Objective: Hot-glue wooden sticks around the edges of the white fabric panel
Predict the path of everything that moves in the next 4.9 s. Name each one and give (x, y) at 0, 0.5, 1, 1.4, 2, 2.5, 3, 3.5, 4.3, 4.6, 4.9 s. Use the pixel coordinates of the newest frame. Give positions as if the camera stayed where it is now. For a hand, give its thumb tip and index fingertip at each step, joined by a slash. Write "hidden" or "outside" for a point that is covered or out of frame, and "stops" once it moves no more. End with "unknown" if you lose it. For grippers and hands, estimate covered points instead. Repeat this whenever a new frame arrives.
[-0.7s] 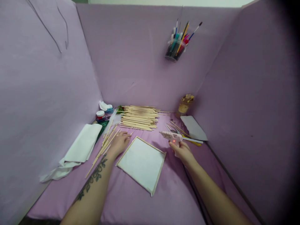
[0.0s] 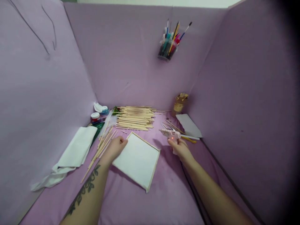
white fabric panel with wooden stick frame: (137, 160) (135, 141) (141, 140) (150, 137) (151, 137) (150, 137) (151, 138) stops
left hand: (126, 140)/(124, 144) (119, 132)/(119, 131) (120, 132)/(120, 132) (130, 135)/(130, 135) (132, 138)/(131, 139) (130, 138)/(131, 137) (131, 138)/(131, 139) (131, 138)/(131, 140) (130, 137)/(129, 134) (130, 137)/(127, 136) (131, 137)/(129, 133)
right hand: (167, 139)/(169, 141) (168, 143)/(167, 139) (157, 150)/(154, 148) (165, 142)/(167, 147) (166, 142)/(168, 145) (167, 142)/(166, 141) (168, 142)/(167, 144) (168, 142)/(167, 145) (171, 141)/(169, 139) stops

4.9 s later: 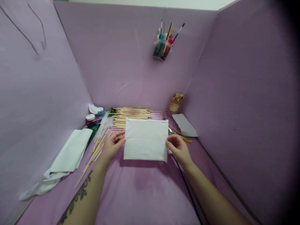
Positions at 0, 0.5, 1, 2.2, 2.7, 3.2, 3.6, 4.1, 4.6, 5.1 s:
white fabric panel with wooden stick frame: (146, 140) (146, 142) (147, 142) (145, 160) (151, 189) (149, 187) (148, 187) (148, 188) (155, 188) (151, 162)
left hand: (126, 139)/(125, 134) (125, 138)/(127, 137) (129, 141)/(129, 137) (126, 138)/(124, 148) (139, 161)/(139, 165) (143, 160)/(141, 162) (142, 161)/(139, 163) (142, 162)/(140, 163) (129, 149)/(135, 142) (113, 135)/(113, 140)
right hand: (166, 142)/(168, 139) (169, 141)/(167, 140) (167, 141)/(169, 134) (161, 149)/(165, 151) (158, 158)/(155, 159) (152, 155)/(150, 156) (148, 155)/(146, 157) (155, 151)/(152, 149) (163, 156)/(159, 156) (169, 145)/(168, 143)

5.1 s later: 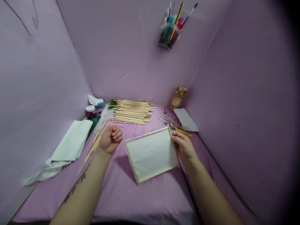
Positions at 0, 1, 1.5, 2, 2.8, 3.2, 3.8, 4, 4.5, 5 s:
white fabric panel with wooden stick frame: (152, 154) (154, 145) (156, 144) (156, 146) (146, 148) (146, 152) (145, 157) (145, 159) (145, 162) (145, 163)
pink hot glue gun: hidden hidden hidden hidden (171, 136) (166, 134) (170, 131) (171, 130) (158, 141) (155, 142)
left hand: (114, 126)/(114, 132) (127, 129)/(123, 131) (74, 167)/(78, 165) (76, 211)/(77, 205) (133, 143)/(133, 143) unknown
right hand: (170, 139)/(169, 136) (172, 135)/(172, 133) (175, 135)/(174, 132) (175, 136)/(175, 133) (174, 131)/(171, 131) (167, 137)/(170, 138) unknown

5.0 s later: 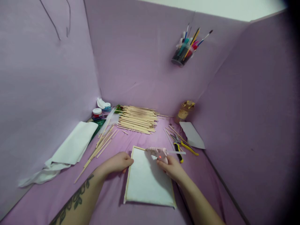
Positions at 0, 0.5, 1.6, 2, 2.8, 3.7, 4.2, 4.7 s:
pink hot glue gun: (159, 154) (158, 153) (161, 154) (162, 154) (165, 154) (169, 153) (166, 154) (166, 153)
right hand: (157, 161)/(157, 162) (156, 161)/(155, 160) (158, 161)/(159, 163) (159, 161)/(160, 162) (163, 162)/(164, 164) (167, 161)/(167, 162) (164, 161)/(165, 163) (163, 160)/(163, 161)

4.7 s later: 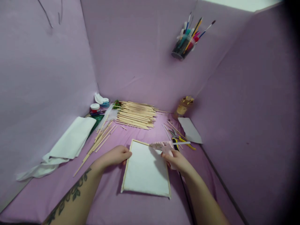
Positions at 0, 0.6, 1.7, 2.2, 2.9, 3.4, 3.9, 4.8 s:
pink hot glue gun: (164, 148) (163, 148) (162, 148) (162, 147) (161, 147) (159, 147) stops
right hand: (161, 154)/(161, 156) (161, 154)/(161, 157) (159, 155)/(159, 157) (159, 152)/(161, 156) (158, 153)/(158, 154) (155, 155)/(156, 156) (155, 154)/(155, 154) (153, 153)/(152, 154)

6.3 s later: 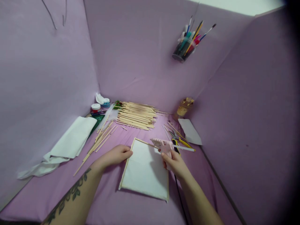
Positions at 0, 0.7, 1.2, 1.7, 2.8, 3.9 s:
white fabric panel with wooden stick frame: (146, 169) (143, 163) (143, 163) (144, 166) (146, 168) (147, 169)
pink hot glue gun: (165, 146) (168, 145) (164, 147) (161, 147) (160, 147) (158, 147)
left hand: (133, 154)/(126, 159) (131, 147)/(125, 153) (132, 148)/(125, 153) (134, 151)/(125, 154) (135, 152)/(127, 157) (136, 152)/(128, 157)
right hand: (160, 153)/(158, 152) (164, 150)/(162, 151) (159, 153)/(158, 153) (157, 154)/(155, 153) (155, 154)/(153, 153) (153, 153)/(151, 152)

